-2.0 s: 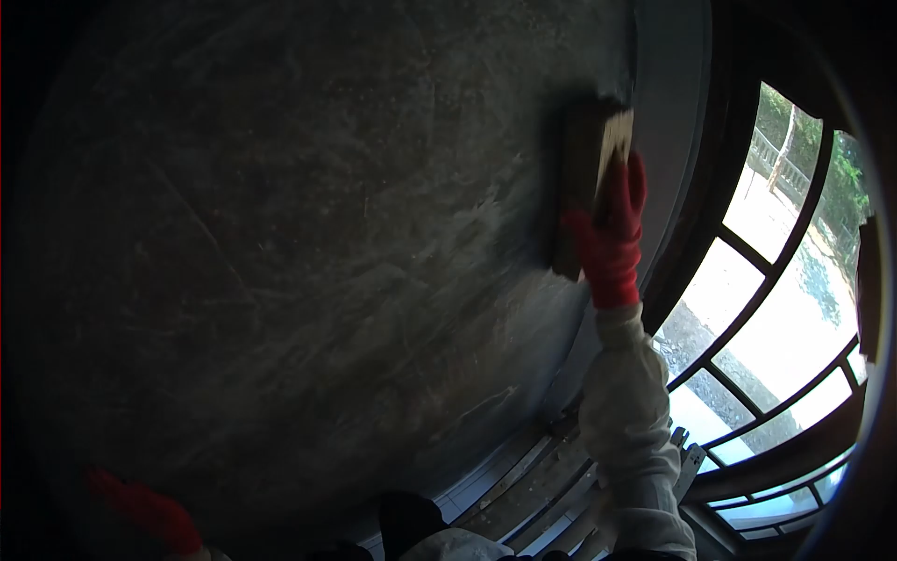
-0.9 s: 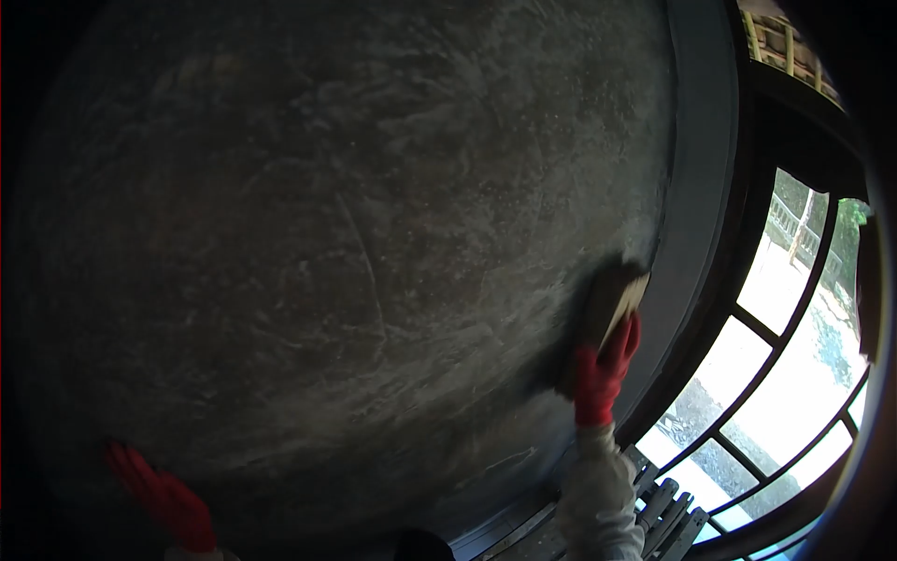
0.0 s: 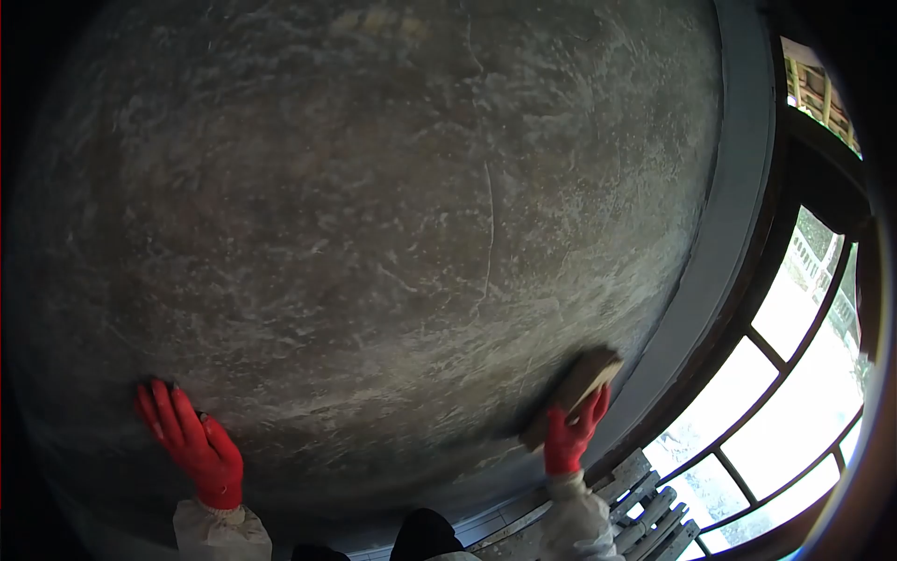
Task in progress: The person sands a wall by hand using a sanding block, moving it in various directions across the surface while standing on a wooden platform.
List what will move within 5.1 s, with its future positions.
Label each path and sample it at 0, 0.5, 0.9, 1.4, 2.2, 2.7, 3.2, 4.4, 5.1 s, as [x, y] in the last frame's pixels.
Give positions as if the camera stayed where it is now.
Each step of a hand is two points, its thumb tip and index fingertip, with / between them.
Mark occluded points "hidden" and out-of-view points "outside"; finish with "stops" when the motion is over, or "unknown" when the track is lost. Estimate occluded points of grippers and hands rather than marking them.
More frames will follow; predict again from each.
wooden sanding block: [573, 397] [586, 379] [625, 277] [551, 407] [545, 357] [489, 451] [494, 405] [399, 355] [295, 344]
right hand: [555, 402]/[602, 376] [560, 390]/[609, 366] [596, 296]/[652, 255] [521, 419]/[573, 393] [502, 379]/[567, 348] [459, 463]/[499, 448] [448, 426]/[507, 406] [384, 363]/[421, 332] [265, 386]/[336, 325]

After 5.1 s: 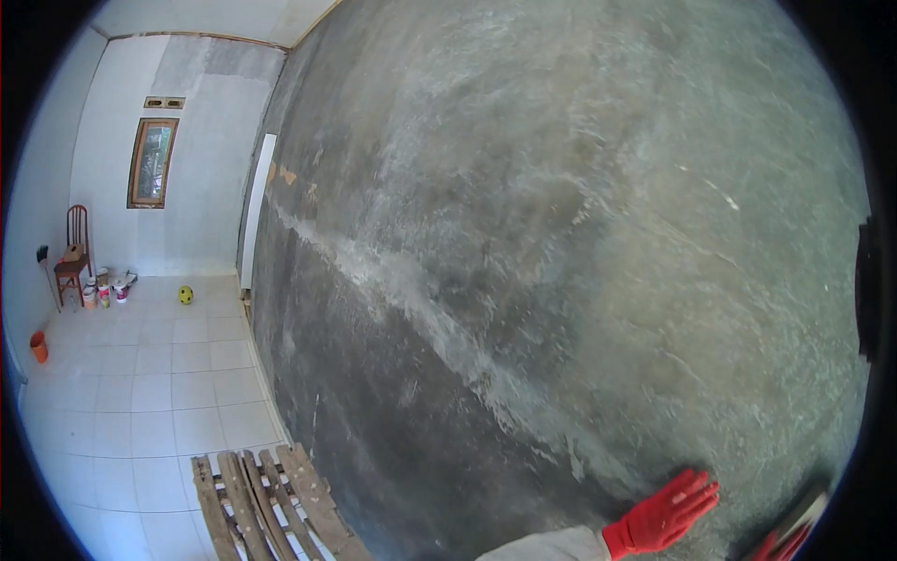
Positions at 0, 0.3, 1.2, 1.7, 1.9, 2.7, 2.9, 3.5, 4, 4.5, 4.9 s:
wooden sanding block: hidden outside hidden outside [790, 511] outside outside outside outside [687, 529] [680, 531]
left hand: [686, 522]/[715, 489] [685, 523]/[713, 494] [685, 504]/[701, 481] [684, 502]/[702, 478] [683, 504]/[702, 481] [643, 524]/[658, 523] [617, 537]/[632, 531] outside outside [650, 547]/[662, 531] [679, 555]/[670, 534]

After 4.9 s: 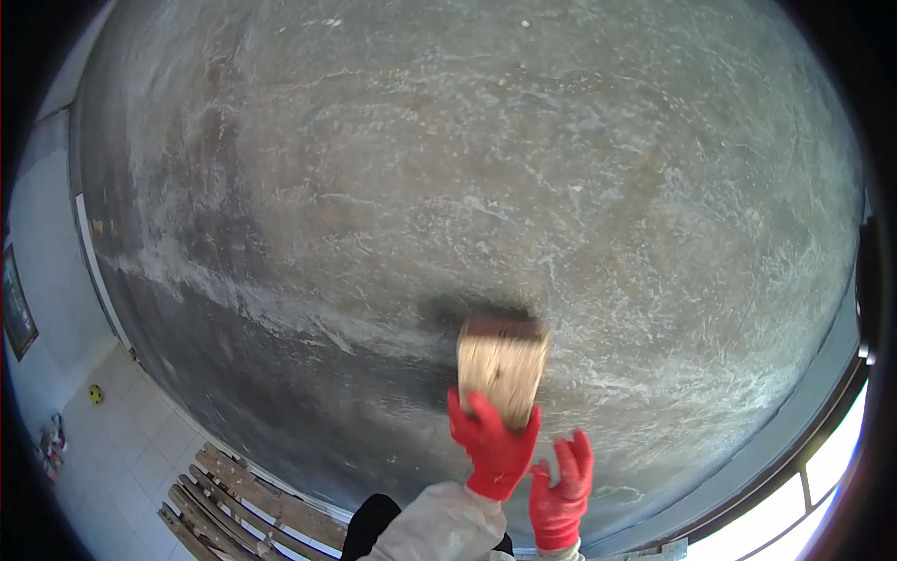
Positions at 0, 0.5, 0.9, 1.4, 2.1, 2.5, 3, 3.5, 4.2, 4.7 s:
wooden sanding block: [500, 374] [477, 429] [463, 343] [451, 280] [448, 366] [452, 272] [454, 340] [435, 429] [455, 380] [416, 411]
left hand: [528, 401]/[477, 383] [490, 451]/[462, 434] [490, 378]/[443, 344] [484, 339]/[433, 295] [478, 397]/[435, 367] [485, 322]/[430, 271] [489, 376]/[441, 338] [454, 453]/[425, 428] [486, 409]/[445, 379] [449, 432]/[407, 409]
right hand: [543, 464]/[556, 438] [541, 495]/[550, 477] [558, 496]/[563, 479] [550, 504]/[555, 488] [542, 510]/[546, 496] [546, 510]/[551, 496] [556, 511]/[560, 496] [541, 507]/[545, 493] [565, 462]/[568, 444] [551, 463]/[553, 447]

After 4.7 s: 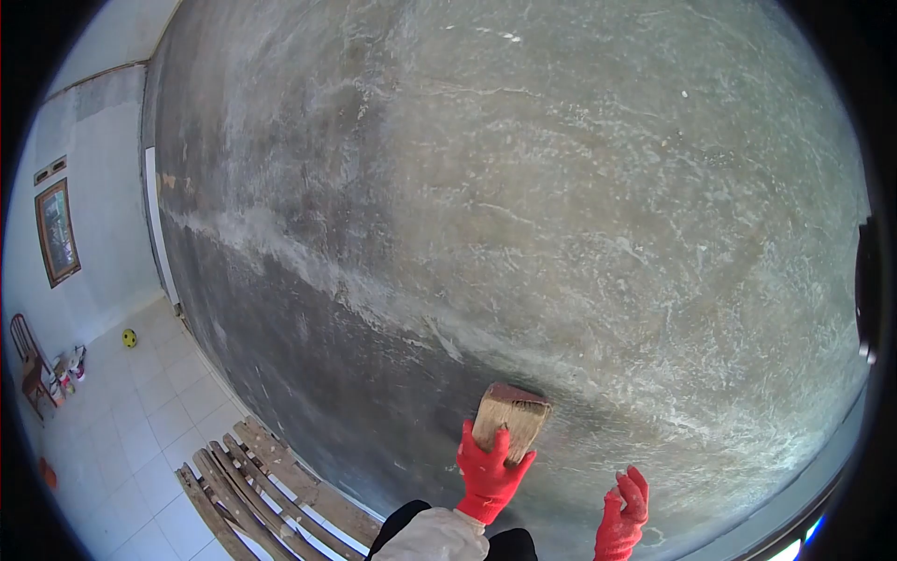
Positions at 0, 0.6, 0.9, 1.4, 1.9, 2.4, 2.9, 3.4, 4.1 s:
wooden sanding block: [507, 425] [542, 444] [595, 323] [514, 316] [455, 417] [424, 395] [417, 281] [390, 252] [432, 251]
left hand: [529, 450]/[505, 422] [559, 463]/[544, 435] [610, 365]/[590, 314] [539, 355]/[504, 307] [481, 440]/[449, 410] [452, 416]/[413, 390] [440, 316]/[397, 269] [421, 285]/[374, 239] [458, 285]/[429, 234]
right hand: [617, 489]/[621, 474] [628, 484]/[638, 465] [657, 481]/[668, 461] [670, 437]/[682, 411] [665, 383]/[691, 354] stops

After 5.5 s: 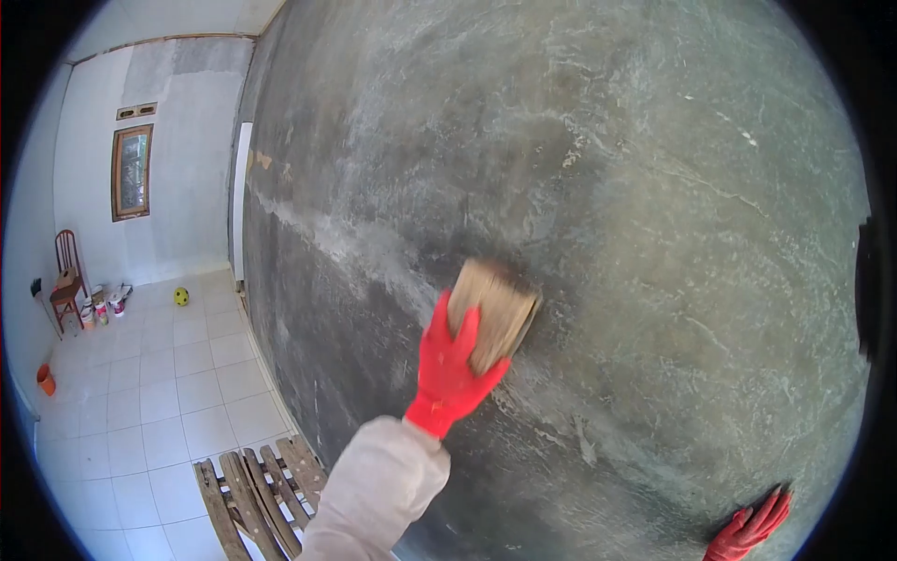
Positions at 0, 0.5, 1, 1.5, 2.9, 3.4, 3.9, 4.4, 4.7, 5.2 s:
wooden sanding block: [488, 317] [488, 269] [432, 426] [428, 405] [618, 510] [665, 517] [784, 427] [762, 445] [620, 542] [716, 484]
left hand: [504, 358]/[478, 302] [504, 315]/[477, 253] [455, 449]/[424, 412] [453, 419]/[417, 382] [635, 541]/[639, 504] [619, 540]/[622, 501] [551, 559]/[558, 528] outside/[562, 541] outside/[552, 549] outside/[555, 552]
right hand: [753, 502]/[783, 484] [750, 501]/[778, 484] [753, 503]/[783, 485] [753, 505]/[781, 487] [566, 547]/[620, 542] [605, 529]/[670, 531] [711, 457]/[794, 439] [692, 475]/[776, 447] [567, 551]/[624, 551] [647, 505]/[724, 498]

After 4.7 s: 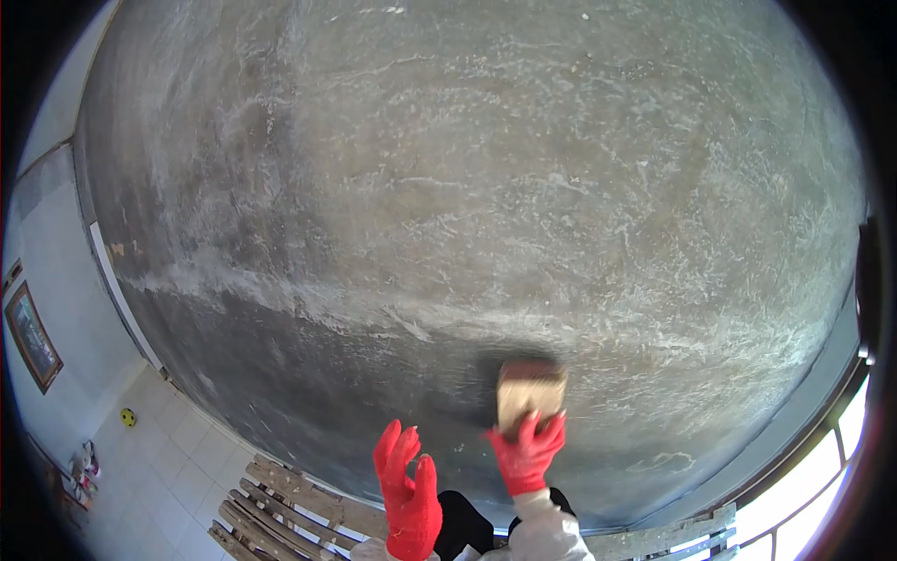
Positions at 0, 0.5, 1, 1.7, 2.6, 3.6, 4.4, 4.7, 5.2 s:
wooden sanding block: [530, 400] [561, 307] [577, 233] [559, 283] [461, 398] [349, 245] [347, 342] [297, 271] [328, 377]
left hand: [424, 457]/[413, 428] [431, 460]/[413, 429] [438, 461]/[429, 430] [450, 464]/[433, 435] [483, 419]/[448, 408] [394, 276]/[332, 242] [380, 363]/[330, 341] [330, 299]/[280, 270] [360, 390]/[316, 371]
right hand: [489, 429]/[532, 406] [504, 355]/[569, 316] [518, 294]/[591, 230] [503, 338]/[571, 291] [471, 429]/[468, 404] [589, 339]/[614, 315] [584, 341]/[614, 315] [584, 338]/[613, 315] [576, 343]/[602, 319]

